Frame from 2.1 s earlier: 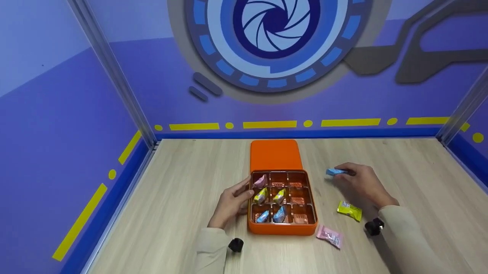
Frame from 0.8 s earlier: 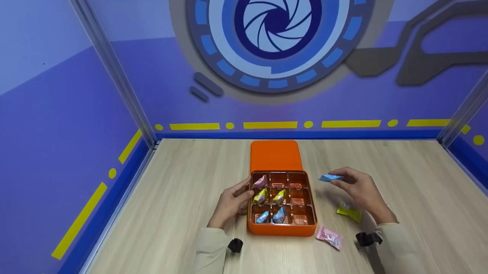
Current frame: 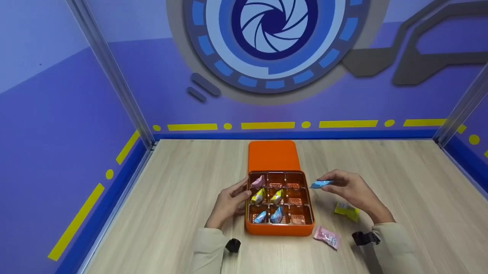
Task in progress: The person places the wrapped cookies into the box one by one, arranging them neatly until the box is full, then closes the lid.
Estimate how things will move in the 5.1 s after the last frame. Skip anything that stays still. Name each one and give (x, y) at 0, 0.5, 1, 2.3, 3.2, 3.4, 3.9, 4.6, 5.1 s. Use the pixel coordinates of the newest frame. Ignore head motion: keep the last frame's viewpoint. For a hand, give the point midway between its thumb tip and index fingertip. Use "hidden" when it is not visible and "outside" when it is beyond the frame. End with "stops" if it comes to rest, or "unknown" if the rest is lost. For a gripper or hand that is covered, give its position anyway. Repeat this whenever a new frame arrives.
blue wrapped cookie: (321, 184) (313, 190) (309, 195) (302, 208) (297, 216) stops
right hand: (322, 187) (316, 192) (311, 197) (304, 210) (302, 217) (301, 217) (301, 216) (303, 206) (313, 201)

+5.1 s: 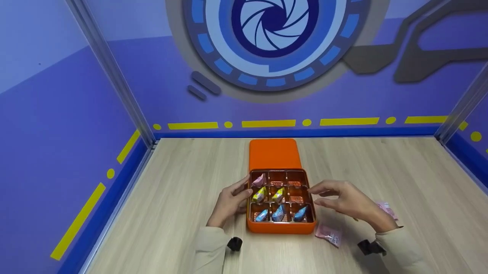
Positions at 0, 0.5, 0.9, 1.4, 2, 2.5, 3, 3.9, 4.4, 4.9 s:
right hand: (314, 199) (323, 199) (332, 197) (341, 204) (349, 215) (349, 213) (349, 214) (349, 211) (350, 210) (349, 206)

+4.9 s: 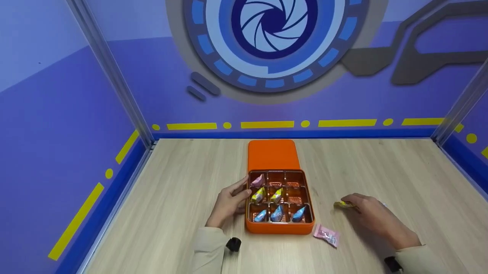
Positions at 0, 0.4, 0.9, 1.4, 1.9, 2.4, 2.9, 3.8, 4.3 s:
yellow wrapped cookie: (345, 205) (342, 201) (336, 198) (330, 192) (328, 190) (323, 187) (321, 185) (308, 187) (304, 189)
right hand: (347, 207) (344, 205) (337, 202) (331, 197) (327, 194) (323, 192) (322, 189) (310, 189) (306, 193)

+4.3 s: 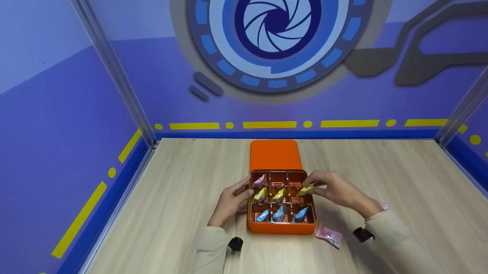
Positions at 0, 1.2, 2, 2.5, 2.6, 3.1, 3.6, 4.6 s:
right hand: (308, 193) (302, 198) (303, 198) (303, 199) (303, 199) (306, 199) (313, 202) (324, 218)

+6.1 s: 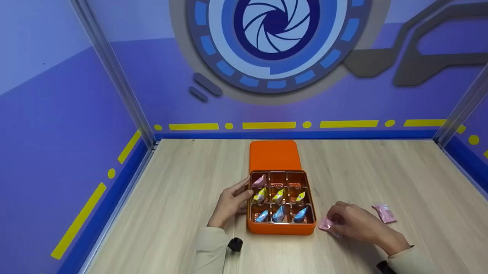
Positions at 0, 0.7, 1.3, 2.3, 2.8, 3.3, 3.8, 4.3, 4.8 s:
pink wrapped cookie: (329, 225) (330, 220) (333, 216) (332, 194) (327, 186) (320, 180) (312, 177) (308, 176) (301, 174)
right hand: (330, 227) (331, 222) (332, 218) (330, 199) (325, 190) (318, 185) (312, 181) (306, 179) (301, 177)

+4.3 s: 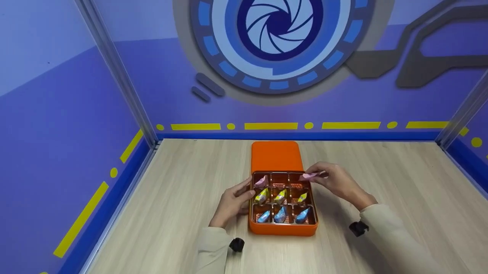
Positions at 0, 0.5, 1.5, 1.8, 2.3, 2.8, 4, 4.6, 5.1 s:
pink wrapped cookie: (310, 177) (303, 175) (291, 175) (287, 176) (284, 177) (281, 178) (279, 180) stops
right hand: (308, 180) (303, 178) (290, 179) (288, 179) (285, 180) (281, 180) (280, 182) (282, 183) (285, 182)

